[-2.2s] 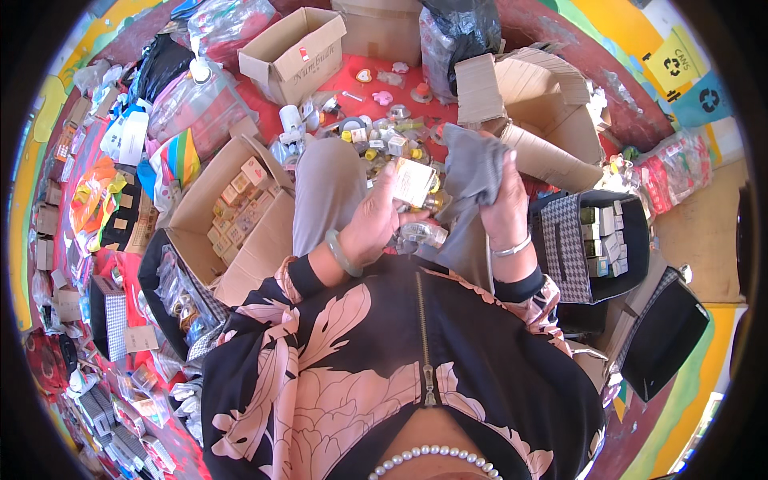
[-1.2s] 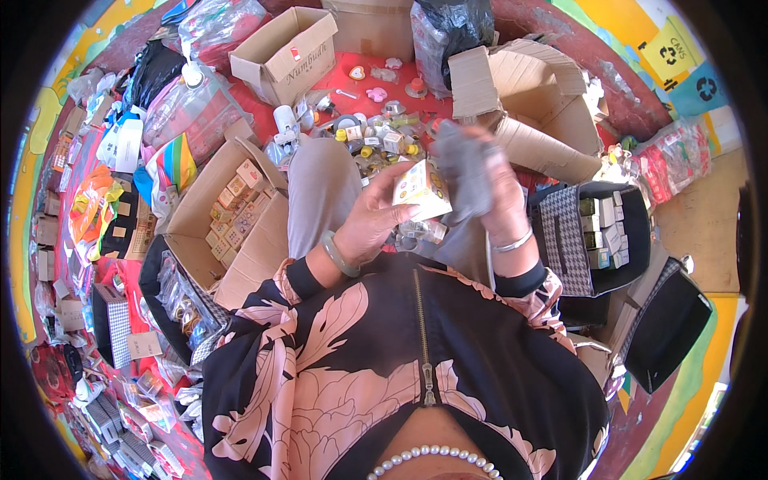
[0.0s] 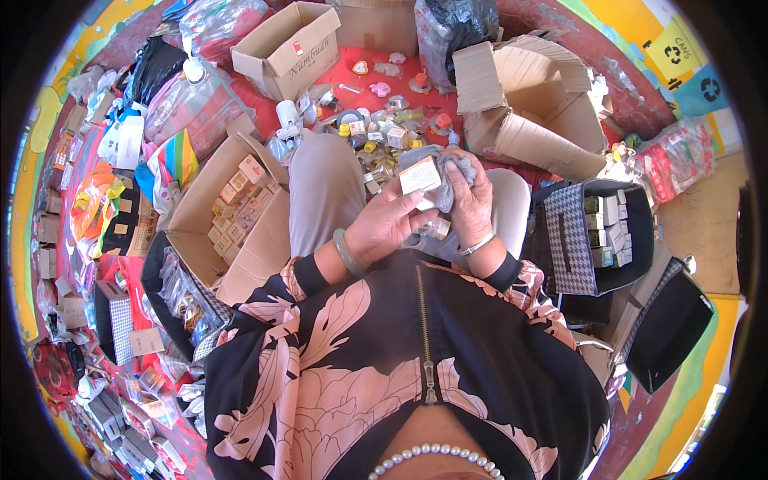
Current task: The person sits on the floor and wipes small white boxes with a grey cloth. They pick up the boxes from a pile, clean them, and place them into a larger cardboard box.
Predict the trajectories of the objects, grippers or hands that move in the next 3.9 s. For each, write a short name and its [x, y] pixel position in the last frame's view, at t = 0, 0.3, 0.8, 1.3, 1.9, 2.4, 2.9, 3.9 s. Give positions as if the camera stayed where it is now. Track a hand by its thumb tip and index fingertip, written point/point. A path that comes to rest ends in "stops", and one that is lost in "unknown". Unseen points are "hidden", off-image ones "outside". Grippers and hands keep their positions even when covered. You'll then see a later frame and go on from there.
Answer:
grey cloth: [442, 175] [460, 170] [438, 191] [451, 167] [463, 178] [447, 195] [449, 181] [454, 202]
small white and yellow box: [420, 178] [412, 179] [414, 190] [416, 190] [432, 208] [425, 205] [418, 198] hidden
left hand: [412, 186]/[429, 172] [405, 187]/[412, 160] [421, 213]/[413, 164] [414, 211]/[409, 167] [423, 222]/[430, 184] [422, 222]/[425, 168] [427, 219]/[413, 167] [218, 226]/[211, 221]
right hand: [449, 167]/[447, 154] [482, 157]/[467, 145] [428, 172]/[426, 154] [480, 153]/[454, 136] [473, 155]/[453, 154] [441, 175]/[432, 166] [449, 165]/[447, 161] [452, 179]/[446, 181]

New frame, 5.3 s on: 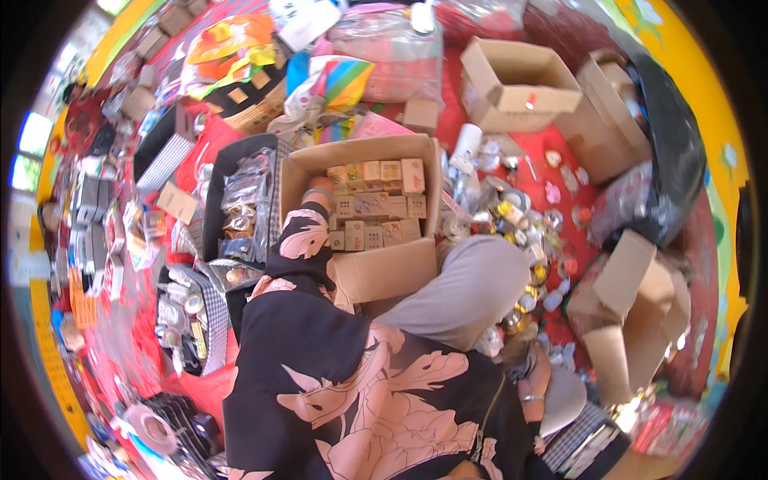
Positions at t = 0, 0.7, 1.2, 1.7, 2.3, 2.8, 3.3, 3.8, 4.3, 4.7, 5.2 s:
grey cloth: [518, 360] [592, 360] [555, 251] [532, 243] [563, 354] [573, 354] [597, 359] [572, 334] [573, 344] [587, 335] [571, 334]
small white and yellow box: hidden hidden hidden hidden [567, 333] [562, 339] [570, 330] [557, 321] [565, 338] [560, 325] [552, 335]
left hand: [332, 181]/[328, 183] [368, 148]/[359, 154] [523, 302]/[537, 289] [521, 293]/[532, 282] [560, 357]/[580, 310] [558, 366]/[585, 318] [557, 341]/[583, 313] [548, 341]/[559, 303] [573, 331]/[577, 323] [558, 331]/[562, 303] [558, 324]/[563, 321]
right hand: [537, 345]/[535, 338] [619, 351]/[607, 342] [561, 240]/[567, 243] [533, 243]/[544, 233] [595, 329]/[575, 310] [584, 350]/[594, 320] [602, 367]/[607, 324] [609, 318]/[597, 306] [586, 332]/[595, 318] [612, 328]/[617, 319] [579, 326]/[595, 314]

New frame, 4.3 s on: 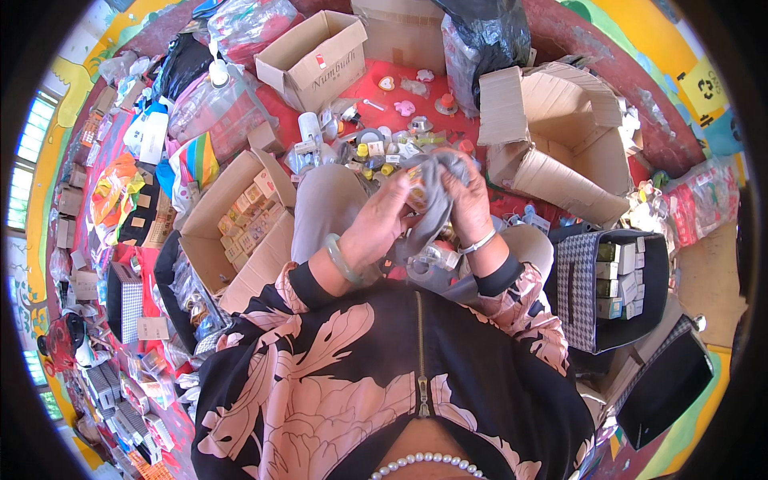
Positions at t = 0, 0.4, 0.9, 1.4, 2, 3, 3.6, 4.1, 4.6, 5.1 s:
grey cloth: [437, 192] [461, 177] [432, 187] [410, 211] [474, 172] [419, 205] [448, 213] [443, 215] [441, 220] [440, 226]
small white and yellow box: [415, 192] [419, 189] [414, 202] [406, 195] [395, 185] hidden [210, 226] hidden hidden hidden
left hand: [404, 179]/[424, 173] [414, 194]/[409, 172] [403, 188]/[417, 184] [392, 178]/[419, 177] [364, 165]/[412, 170] [420, 217]/[410, 181] [219, 231]/[199, 228] [228, 252]/[225, 250] [229, 240]/[223, 240] [234, 242]/[230, 237]
right hand: [437, 172]/[437, 155] [479, 151]/[479, 140] [432, 174]/[437, 153] [411, 211]/[411, 166] [510, 148]/[487, 135] [419, 189]/[417, 165] [459, 173]/[450, 172] [446, 179]/[438, 182] [440, 185]/[436, 189] [439, 191]/[435, 192]

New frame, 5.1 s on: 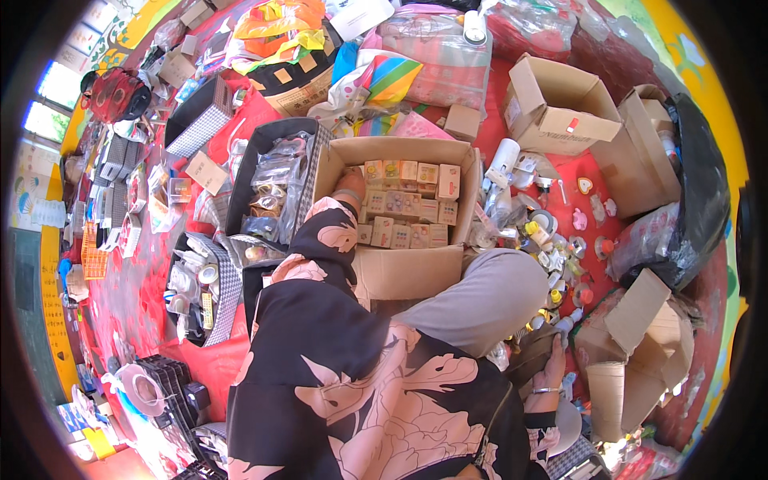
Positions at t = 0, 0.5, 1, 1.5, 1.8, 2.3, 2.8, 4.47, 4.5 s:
grey cloth: [533, 355] [532, 358] [553, 365] [612, 394] [613, 408] [606, 416] [621, 399] [565, 405] [570, 403]
small white and yellow box: hidden hidden hidden [576, 336] [579, 328] [584, 317] [588, 308] hidden hidden
left hand: [355, 182]/[354, 172] [351, 189]/[348, 165] [360, 133]/[358, 143] [619, 286]/[607, 276] [552, 296]/[552, 288] [539, 301]/[535, 287] [589, 309]/[588, 303] [557, 393]/[578, 380] [556, 394]/[579, 381]
right hand: [558, 334]/[553, 328] [557, 339]/[553, 333] [590, 355]/[583, 343] [644, 405]/[644, 384] [639, 422]/[643, 404] [637, 424]/[640, 402] [642, 421]/[646, 398] [563, 405]/[586, 391] [565, 404]/[586, 391]

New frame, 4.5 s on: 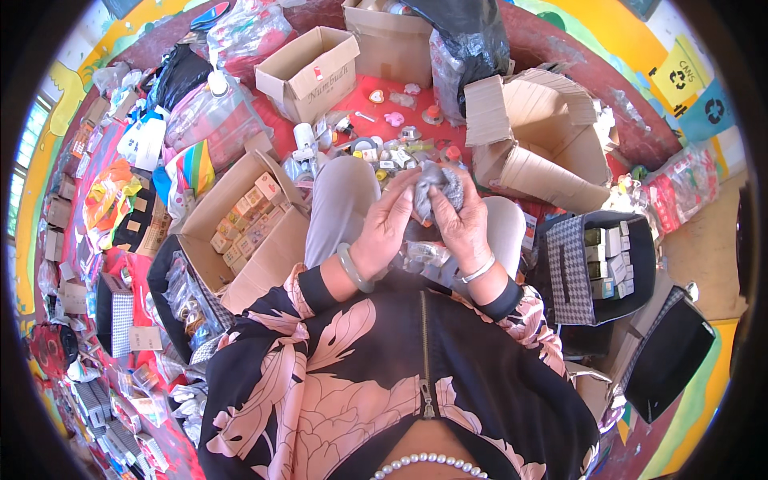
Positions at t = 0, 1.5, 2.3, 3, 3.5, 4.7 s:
grey cloth: [437, 190] [425, 205] [414, 208] [418, 212] [469, 196] [480, 161]
small white and yellow box: hidden [401, 206] [404, 191] [406, 192] [407, 192] [395, 185]
left hand: [407, 194]/[419, 172] [397, 194]/[417, 185] [387, 181]/[419, 178] [400, 187]/[424, 183] [380, 174]/[417, 182] [366, 171]/[397, 171]
right hand: [430, 193]/[437, 170] [417, 211]/[410, 173] [410, 216]/[420, 177] [418, 206]/[424, 178] [505, 168]/[480, 160] [503, 130]/[493, 137]

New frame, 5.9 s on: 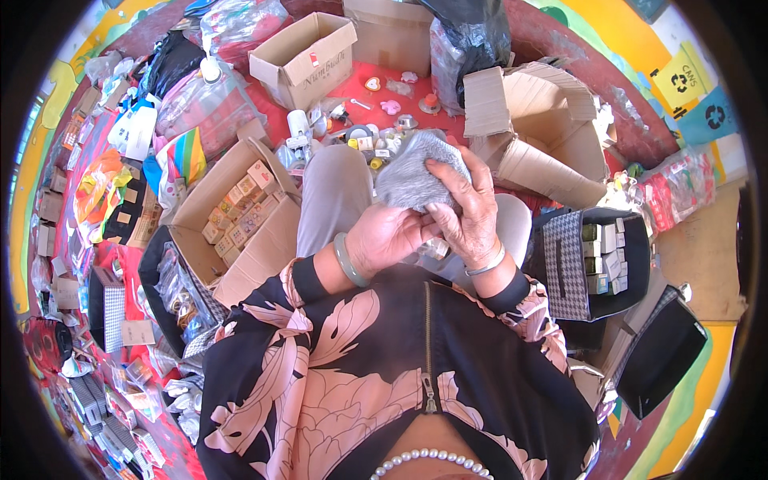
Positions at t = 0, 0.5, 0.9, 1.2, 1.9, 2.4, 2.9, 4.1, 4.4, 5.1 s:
grey cloth: [420, 172] [493, 160] [463, 167] [434, 164] [452, 193] [446, 192] [443, 199] [484, 196] [512, 184] [492, 178]
small white and yellow box: hidden [420, 175] [416, 180] [408, 203] [224, 228] hidden hidden hidden hidden hidden
left hand: [414, 184]/[438, 179] [421, 199]/[410, 153] [413, 206]/[405, 158] [396, 220]/[403, 183] [228, 236]/[213, 230] [229, 256]/[226, 257] [241, 249]/[238, 254] [227, 254]/[217, 253] [208, 262]/[201, 259] [370, 127]/[362, 128]
right hand: [431, 200]/[431, 168] [517, 155]/[491, 138] [494, 149]/[470, 139] [451, 157]/[434, 149] [460, 162]/[452, 166] [451, 167]/[445, 174] [447, 174]/[440, 177] [508, 175]/[494, 173] [546, 166]/[522, 160] [508, 171]/[493, 165]

